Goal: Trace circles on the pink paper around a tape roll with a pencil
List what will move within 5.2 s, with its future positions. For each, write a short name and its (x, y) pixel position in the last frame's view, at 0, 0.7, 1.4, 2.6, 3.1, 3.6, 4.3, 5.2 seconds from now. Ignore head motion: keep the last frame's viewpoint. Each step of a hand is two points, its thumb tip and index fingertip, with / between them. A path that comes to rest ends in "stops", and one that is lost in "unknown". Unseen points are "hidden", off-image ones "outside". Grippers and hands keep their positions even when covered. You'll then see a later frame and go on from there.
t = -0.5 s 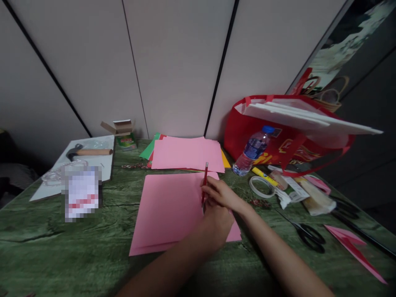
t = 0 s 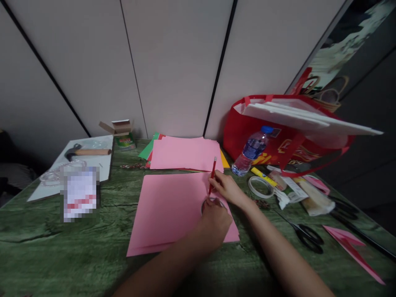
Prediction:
red pencil: (212, 177) (222, 176) (252, 205) (255, 205) (255, 202) (256, 203) (253, 203) (233, 190)
thin gray tape roll: (213, 210) (213, 210) (213, 210) (213, 210) (213, 210) (213, 210) (214, 211) (184, 211)
left hand: (220, 219)/(220, 212) (216, 222)/(220, 210) (206, 224)/(211, 218) (204, 274)/(215, 254) unknown
right hand: (209, 179)/(213, 183) (219, 176)/(223, 182) (242, 201)/(236, 199) (247, 200)/(242, 198) (247, 199)/(242, 195) (248, 198)/(243, 194) (246, 200)/(239, 196) (228, 190)/(222, 187)

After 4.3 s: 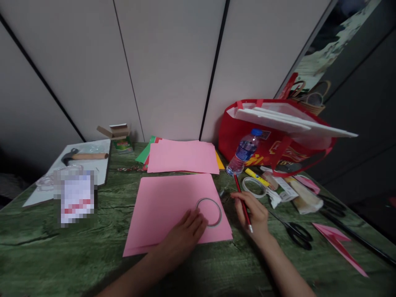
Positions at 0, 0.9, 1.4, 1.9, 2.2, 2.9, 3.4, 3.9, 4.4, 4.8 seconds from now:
red pencil: (243, 203) (225, 191) (200, 185) (201, 184) (209, 181) (211, 178) (212, 178) (212, 178) (211, 179) (207, 179)
thin gray tape roll: (209, 212) (179, 213) stops
left hand: (194, 233)/(208, 222) (166, 230)/(178, 226) (179, 221)/(176, 223) (177, 226)/(178, 227) (180, 227)/(178, 226) (180, 226)/(178, 225) (178, 226)/(179, 226) (178, 227)/(179, 227) (175, 228)/(182, 223) (184, 226)/(191, 217)
right hand: (237, 201)/(230, 197) (220, 191)/(215, 188) (201, 180)/(197, 186) (200, 180)/(198, 186) (206, 176)/(208, 182) (212, 175)/(215, 177) (212, 175)/(214, 178) (212, 175)/(215, 178) (210, 176)/(212, 179) (205, 175)/(207, 181)

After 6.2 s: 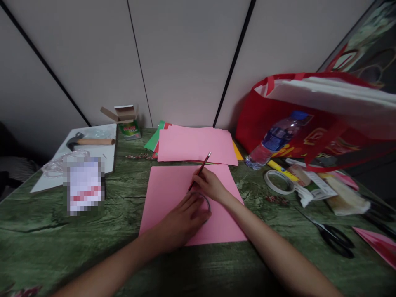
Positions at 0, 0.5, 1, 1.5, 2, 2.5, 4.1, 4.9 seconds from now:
red pencil: (199, 172) (218, 176) (230, 182) (232, 187) (244, 211) (246, 230) (208, 263) (247, 202)
left hand: (198, 223)/(210, 214) (197, 224)/(210, 214) (196, 224)/(210, 214) (198, 223)/(211, 215) (202, 222)/(212, 216) (208, 213)/(206, 223) (201, 220)/(207, 221) (200, 218)/(200, 226)
right hand: (192, 177)/(194, 178) (210, 178)/(211, 182) (223, 186)/(223, 185) (223, 192)/(223, 191) (230, 209)/(229, 209) (230, 228)/(226, 231) (209, 260)/(189, 245) (234, 206)/(230, 209)

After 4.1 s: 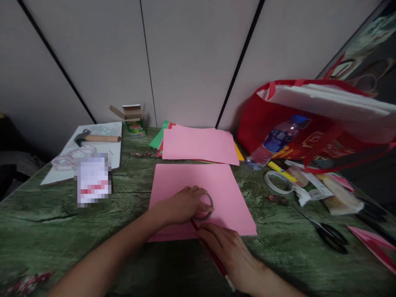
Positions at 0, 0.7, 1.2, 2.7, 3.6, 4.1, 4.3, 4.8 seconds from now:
red pencil: (211, 252) (249, 195) (195, 163) (194, 167) (207, 163) (214, 164) stops
thin gray tape roll: (200, 205) (200, 205) (200, 205) (200, 205) (200, 204) (209, 206) (211, 208) (181, 206)
pink paper sheets: (197, 200) (197, 200) (197, 200) (197, 200) (197, 199) (206, 200) stops
right hand: (212, 251)/(194, 237) (237, 199)/(233, 202) (192, 167)/(189, 161) (195, 170)/(190, 169) (203, 159)/(209, 165) (209, 160)/(215, 166) stops

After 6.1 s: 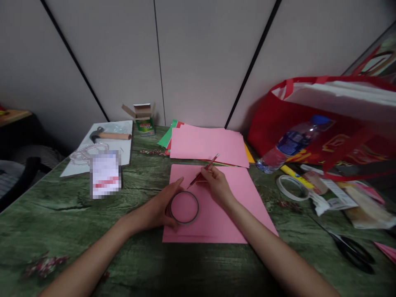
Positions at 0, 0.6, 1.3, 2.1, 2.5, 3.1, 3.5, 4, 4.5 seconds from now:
red pencil: (202, 172) (201, 173) (200, 174) (207, 173) (214, 186) (232, 201) (229, 202) (230, 208) (230, 217)
left hand: (178, 229)/(182, 179) (186, 220)/(191, 216) (187, 221)/(194, 216) (185, 220)/(198, 200) (185, 220)/(197, 205) (186, 218)/(195, 208) (186, 219)/(196, 207) (186, 219)/(197, 204) (186, 219)/(197, 203)
right hand: (202, 169)/(203, 171) (199, 172)/(201, 171) (197, 175)/(199, 173) (202, 176)/(203, 173) (205, 187)/(205, 189) (223, 201)/(220, 201) (223, 201)/(216, 200) (222, 205)/(216, 212) (219, 212)/(215, 216)

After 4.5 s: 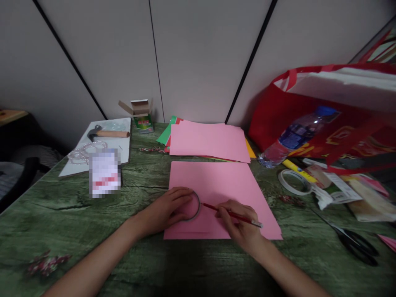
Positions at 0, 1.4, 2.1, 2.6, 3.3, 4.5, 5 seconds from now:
red pencil: (231, 214) (225, 230) (211, 243) (206, 246) (227, 246) (176, 247) (194, 258)
left hand: (187, 216)/(198, 200) (185, 216)/(197, 198) (182, 208)/(197, 198) (183, 210)/(197, 196) (183, 210)/(197, 196) (178, 199)/(195, 192) (178, 200)/(195, 194)
right hand: (220, 209)/(215, 212) (212, 224)/(210, 235) (204, 243)/(198, 241) (201, 247)/(193, 244) (219, 236)/(217, 245) (171, 243)/(171, 237) (188, 245)/(186, 248)

